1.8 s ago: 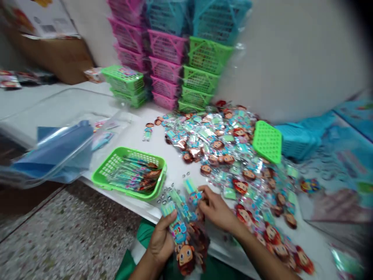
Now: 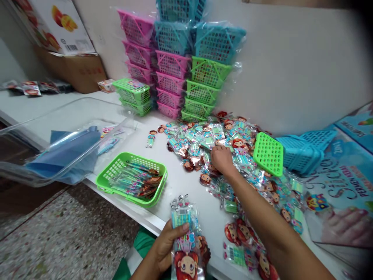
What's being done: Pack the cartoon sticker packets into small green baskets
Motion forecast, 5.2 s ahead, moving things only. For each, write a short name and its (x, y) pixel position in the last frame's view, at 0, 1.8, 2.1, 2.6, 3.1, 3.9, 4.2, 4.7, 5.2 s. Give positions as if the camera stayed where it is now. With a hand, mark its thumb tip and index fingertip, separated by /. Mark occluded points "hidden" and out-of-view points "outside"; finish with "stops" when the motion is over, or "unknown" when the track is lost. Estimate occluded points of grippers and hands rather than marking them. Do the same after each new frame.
thick bundle of cartoon sticker packets: (187, 241) (185, 233) (184, 229) (186, 238) (186, 239) (162, 258) (158, 264) (171, 253) (173, 248)
red-haired cartoon sticker packet: hidden hidden hidden hidden (199, 210) (186, 210) (188, 210) (185, 224) hidden
cartoon sticker packet: hidden hidden hidden hidden hidden (195, 181) (195, 181) (195, 181) (192, 192)
left hand: (190, 227)/(191, 221) (183, 214)/(190, 212) (177, 207)/(188, 208) (183, 216)/(184, 216) (181, 218)/(192, 214) (161, 247)/(168, 225) (155, 254)/(164, 230) (165, 240)/(173, 216) (167, 227)/(177, 224)
right hand: (212, 150)/(213, 150) (207, 234)/(196, 215) (196, 241)/(185, 223) (212, 167)/(216, 159) (207, 208)/(203, 202) (200, 213)/(199, 200) (200, 217)/(200, 210) (192, 223)/(184, 212) (194, 197)/(189, 192)

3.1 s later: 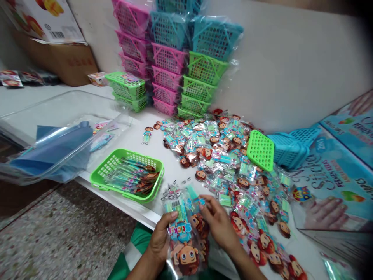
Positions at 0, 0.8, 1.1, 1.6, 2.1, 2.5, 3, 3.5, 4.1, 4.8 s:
thick bundle of cartoon sticker packets: (184, 232) (160, 250) (156, 256) (170, 245) (171, 240) (175, 239) (178, 230) (178, 235) (176, 245) (179, 239)
red-haired cartoon sticker packet: (197, 204) (184, 204) (185, 205) (183, 217) hidden hidden hidden hidden hidden hidden
cartoon sticker packet: hidden (193, 177) (193, 177) (193, 177) (189, 187) (186, 218) hidden hidden hidden hidden
cartoon sticker packet: hidden hidden hidden hidden hidden hidden hidden (192, 168) (178, 178) (183, 235)
left hand: (179, 212)/(190, 208) (159, 240)/(166, 219) (154, 247)/(162, 224) (164, 233)/(171, 211) (166, 221)/(175, 218) (169, 221)/(181, 213) (174, 220)/(179, 211) (173, 220)/(178, 209) (173, 239)/(178, 215) (177, 217)/(178, 207)
right hand: (204, 201)/(200, 196) (197, 207)/(196, 195) (197, 211)/(197, 204) (190, 216)/(182, 206) (191, 192)/(186, 188) (191, 210)/(185, 214) (194, 144)/(200, 138) (202, 166)/(201, 166) (187, 197)/(191, 208) (195, 209)/(194, 202)

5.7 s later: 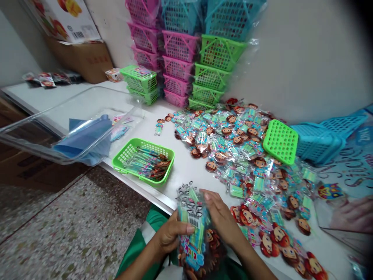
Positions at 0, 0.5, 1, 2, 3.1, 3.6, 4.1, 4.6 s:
green basket of sticker packets: (143, 160) (143, 160) (143, 160) (143, 160) (168, 177) (170, 174) (166, 173) (164, 172)
thick bundle of cartoon sticker packets: (195, 232) (198, 236) (197, 233) (196, 228) (165, 153) (172, 168) stops
left hand: (193, 230)/(199, 203) (190, 231)/(204, 216) (193, 218)/(202, 200) (198, 221)/(200, 205) (162, 192)/(169, 189) (168, 193)/(175, 187) (163, 188)/(163, 186) (156, 188)/(155, 179)
right hand: (207, 194)/(199, 191) (217, 173)/(196, 175) (216, 186)/(208, 176) (190, 234)/(200, 200) (169, 166)/(166, 137) (176, 174)/(167, 154) (176, 186)/(166, 159) (168, 184)/(167, 161)

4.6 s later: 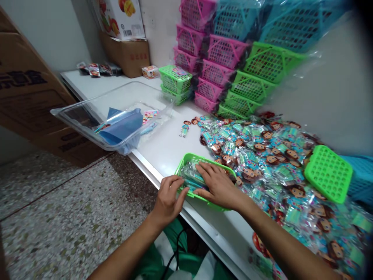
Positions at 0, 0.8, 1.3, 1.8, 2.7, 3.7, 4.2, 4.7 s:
green basket of sticker packets: (205, 181) (205, 182) (187, 170) stops
thick bundle of cartoon sticker packets: (201, 176) (202, 179) (208, 178) (208, 179) (207, 182) (193, 170) stops
small bundle of cartoon sticker packets: hidden hidden hidden hidden hidden hidden (250, 162) (251, 201)
left hand: (184, 192)/(185, 184) (187, 192)/(193, 183) (204, 183)/(209, 165) (204, 184)/(206, 169) (208, 215)/(210, 173) (179, 188)/(195, 165) (195, 186)/(199, 163) (249, 221)/(237, 204)
right hand: (196, 191)/(196, 167) (199, 181)/(196, 166) (198, 183)/(196, 165) (204, 195)/(205, 172) (206, 196)/(207, 173) (235, 164)/(237, 157) (253, 166)/(252, 164) (257, 195)/(254, 191)

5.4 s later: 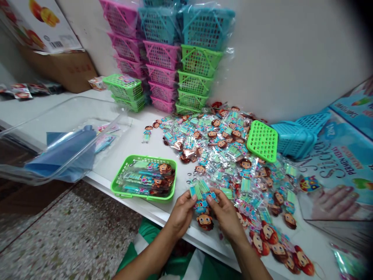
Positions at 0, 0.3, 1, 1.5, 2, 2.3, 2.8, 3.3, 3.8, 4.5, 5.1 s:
small bundle of cartoon sticker packets: (202, 204) (199, 208) (193, 205) (196, 207) (197, 210) (195, 215) (194, 217) (198, 220) (187, 233) (191, 242) (191, 231)
cartoon sticker packet: hidden hidden hidden hidden hidden hidden (191, 172) (191, 172) (191, 172) (190, 181) hidden
left hand: (198, 195)/(201, 187) (196, 196)/(198, 189) (190, 192)/(192, 187) (193, 194)/(193, 187) (196, 199)/(199, 188) (192, 200)/(194, 190) (190, 203)/(194, 194) (191, 204)/(195, 192) (185, 216)/(190, 208) (189, 224)/(192, 209) (188, 217)/(189, 202)
right hand: (210, 197)/(207, 189) (205, 204)/(201, 199) (213, 169)/(211, 164) (223, 164)/(228, 156) (221, 180)/(218, 171) (218, 174)/(217, 178) (241, 157)/(233, 150) (213, 187)/(213, 188) (196, 168)/(192, 168) (186, 179)/(196, 173) (203, 226)/(194, 224)

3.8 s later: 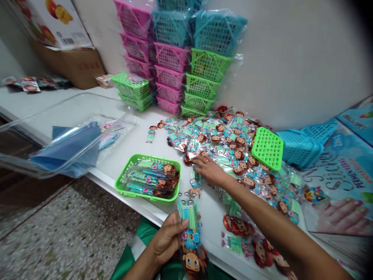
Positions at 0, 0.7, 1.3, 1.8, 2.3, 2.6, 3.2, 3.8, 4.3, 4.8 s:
small bundle of cartoon sticker packets: (191, 237) (194, 246) (194, 235) (201, 248) (203, 225) (200, 230) (199, 228) (199, 233) (199, 235) (206, 263)
left hand: (189, 220)/(193, 212) (192, 228)/(196, 213) (191, 220)/(192, 205) (196, 256)/(205, 238) (199, 213)/(201, 200) (199, 216)/(201, 204) (195, 211)/(198, 201) (197, 214)/(198, 205) (197, 217)/(200, 208) (210, 246)/(211, 229)
right hand: (200, 171)/(196, 171) (189, 181)/(199, 176) (207, 231)/(197, 228) (230, 164)/(229, 160) (214, 205)/(210, 206) (217, 167)/(220, 161) (219, 189)/(215, 185) (216, 194)/(214, 191) (226, 193)/(222, 196) (295, 265)/(293, 254)

